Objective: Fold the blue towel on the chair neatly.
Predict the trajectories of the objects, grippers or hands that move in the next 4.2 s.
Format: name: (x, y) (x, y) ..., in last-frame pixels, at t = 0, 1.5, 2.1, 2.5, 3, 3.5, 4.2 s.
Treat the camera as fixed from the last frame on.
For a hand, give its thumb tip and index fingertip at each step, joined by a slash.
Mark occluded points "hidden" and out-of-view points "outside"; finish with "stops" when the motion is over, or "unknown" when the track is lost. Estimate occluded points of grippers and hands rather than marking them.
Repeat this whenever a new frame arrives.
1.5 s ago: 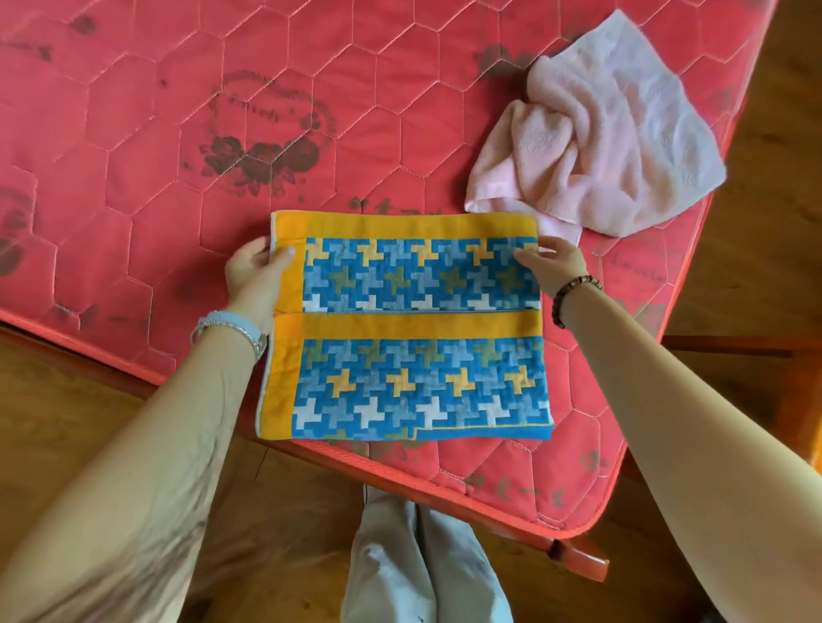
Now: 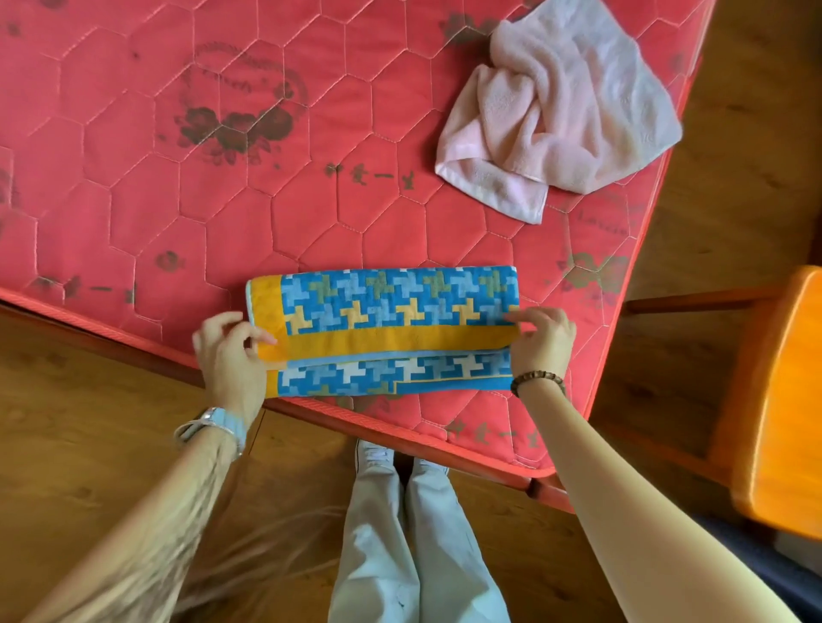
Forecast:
blue and yellow patterned towel: (388, 331) (388, 332) (391, 335) (397, 333) (432, 330) stops
left hand: (239, 356)/(269, 344) (312, 319)/(278, 286) (269, 320)/(251, 319) (312, 332)/(304, 287) (363, 334)/(383, 299) (389, 317)/(375, 275) (390, 319)/(372, 275)
right hand: (538, 338)/(507, 318) (448, 316)/(468, 280) (294, 340)/(325, 302) (297, 307)/(307, 285) (408, 293)/(413, 292) (409, 308)/(423, 259) (398, 370)/(408, 325)

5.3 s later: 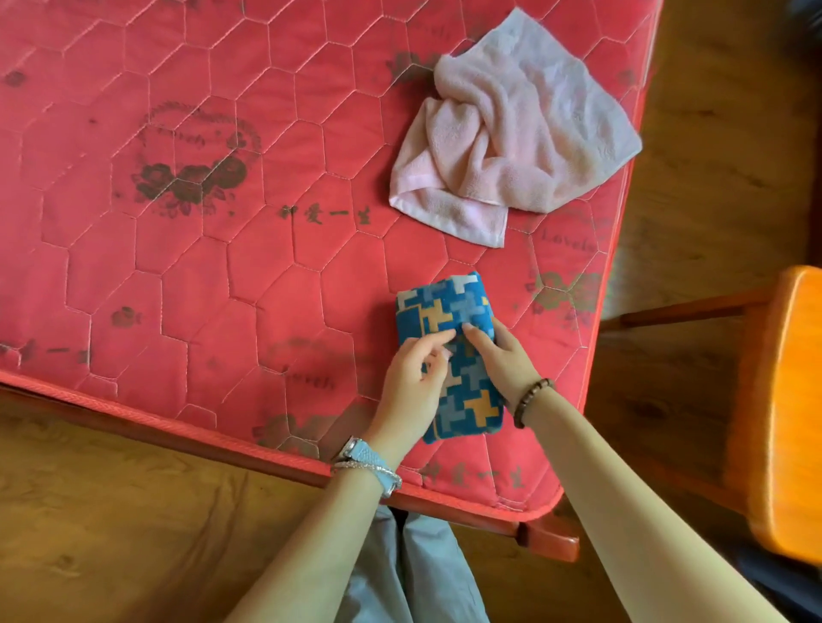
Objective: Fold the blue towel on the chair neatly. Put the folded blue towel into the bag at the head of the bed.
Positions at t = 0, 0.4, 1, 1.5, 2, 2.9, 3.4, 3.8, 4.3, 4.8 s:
blue and yellow patterned towel: (452, 357) (460, 361) (460, 361) (458, 361) (459, 360) (177, 492) hidden hidden hidden hidden
left hand: (437, 352)/(454, 330) (455, 353)/(445, 308) (466, 405)/(448, 331) (443, 365)/(413, 318) (436, 347)/(432, 348) outside/(94, 419) unknown
right hand: (461, 323)/(457, 321) (477, 336)/(473, 299) (474, 365)/(493, 318) (480, 361)/(511, 319) (482, 332)/(487, 349) (263, 407)/(295, 426) unknown

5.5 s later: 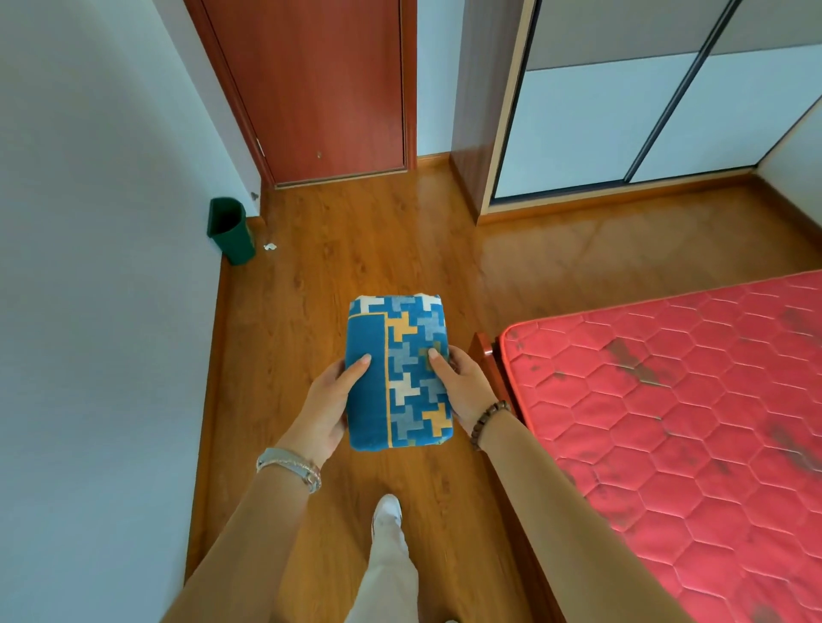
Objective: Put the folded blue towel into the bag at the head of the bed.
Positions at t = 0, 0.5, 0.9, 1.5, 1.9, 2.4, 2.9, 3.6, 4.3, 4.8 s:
blue and yellow patterned towel: (398, 372) (371, 254) (410, 195) (464, 136) (472, 109) (502, 97) (590, 86) (686, 88) (759, 93) outside
left hand: (369, 358)/(375, 353) (347, 234)/(355, 237) (392, 173)/(396, 178) (451, 113)/(453, 122) (461, 84)/(463, 92) (494, 72)/(500, 80) (586, 63)/(591, 72) (688, 65)/(690, 77) (764, 72)/(765, 85) outside
right hand: (425, 349)/(425, 349) (400, 238)/(400, 243) (434, 184)/(435, 191) (486, 131)/(484, 137) (494, 105)/(493, 115) (524, 95)/(522, 106) (613, 88)/(610, 92) (709, 89)/(702, 102) (784, 92)/(776, 106) outside

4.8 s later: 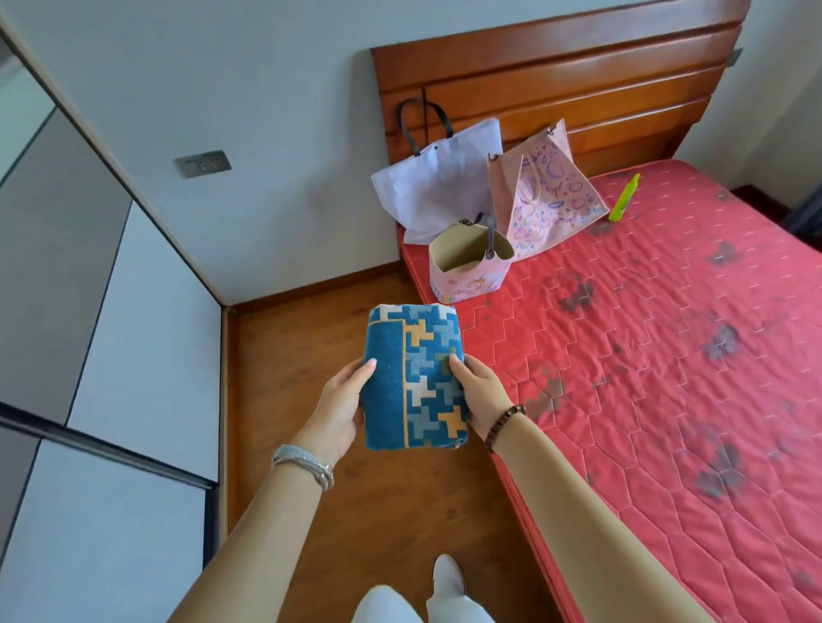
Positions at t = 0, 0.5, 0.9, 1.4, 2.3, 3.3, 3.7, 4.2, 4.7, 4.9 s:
blue and yellow patterned towel: (415, 376) (401, 290) (388, 242) (420, 222) (442, 207) (449, 251) (462, 260) (463, 267) stops
left hand: (374, 363)/(381, 358) (369, 274)/(376, 275) (364, 220)/(372, 226) (402, 203)/(407, 209) (428, 193)/(434, 198) (440, 236)/(446, 240) (452, 250)/(463, 249) (457, 255)/(460, 258) (453, 226)/(456, 238) (448, 200)/(455, 216)
right hand: (449, 357)/(440, 360) (429, 278)/(423, 284) (415, 236)/(411, 242) (444, 218)/(439, 223) (460, 205)/(458, 209) (459, 258)/(463, 262) (467, 266)/(475, 271) (465, 279)/(477, 280) (474, 254)/(477, 263) (484, 238)/(481, 246)

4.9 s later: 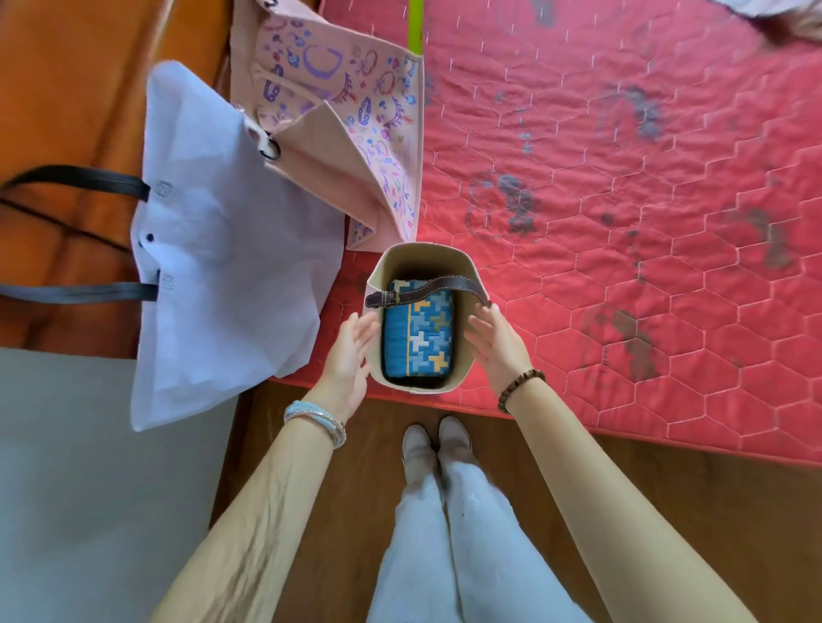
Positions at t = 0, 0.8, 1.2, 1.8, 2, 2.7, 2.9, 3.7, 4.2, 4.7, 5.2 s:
left hand: (357, 316)/(378, 314) (387, 264)/(423, 255) (595, 304)/(623, 301) outside outside outside outside outside outside outside outside
right hand: (487, 309)/(472, 311) (650, 295)/(598, 282) outside/(801, 370) outside outside unknown

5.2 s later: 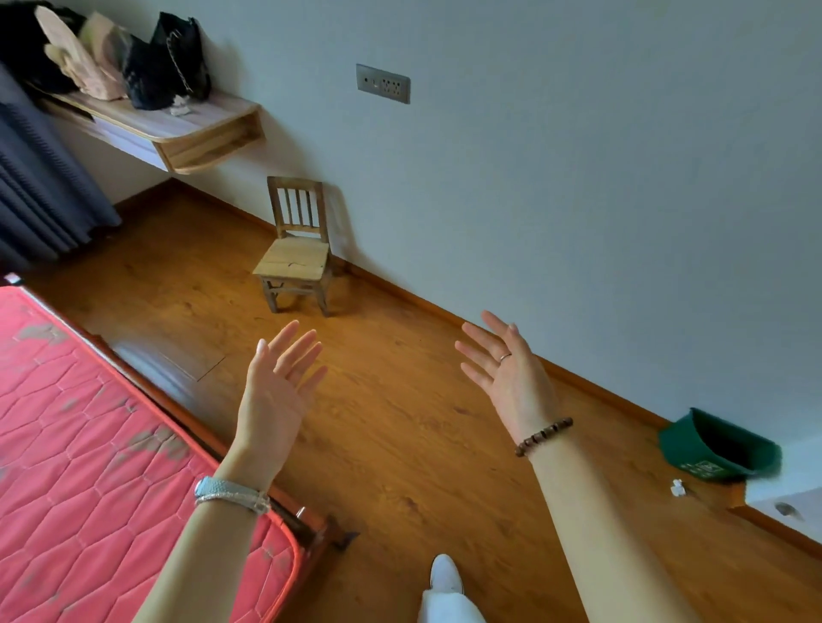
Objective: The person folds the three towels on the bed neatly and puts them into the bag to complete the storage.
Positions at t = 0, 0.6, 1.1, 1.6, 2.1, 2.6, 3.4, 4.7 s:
left hand: (267, 339)/(300, 323) (217, 265)/(226, 269) (149, 226)/(174, 218) (79, 209)/(95, 204) (34, 175)/(44, 174) outside outside outside
right hand: (509, 322)/(478, 314) (404, 230)/(381, 234) (316, 170)/(297, 176) (229, 140)/(211, 150) (164, 108)/(149, 120) (97, 100)/(84, 113) outside outside

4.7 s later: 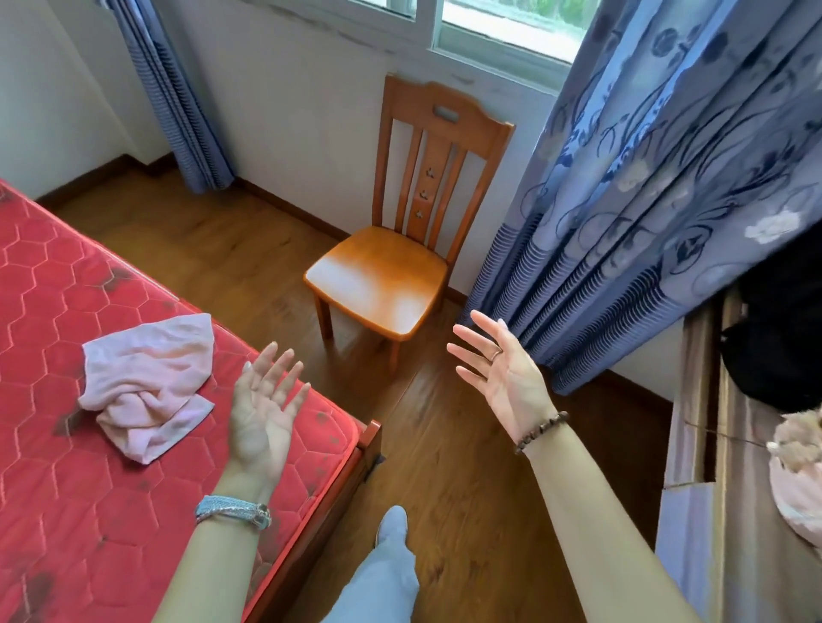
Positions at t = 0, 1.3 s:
left hand: (252, 361)/(279, 343) (211, 348)/(210, 332)
right hand: (495, 318)/(469, 311) (311, 204)/(296, 218)

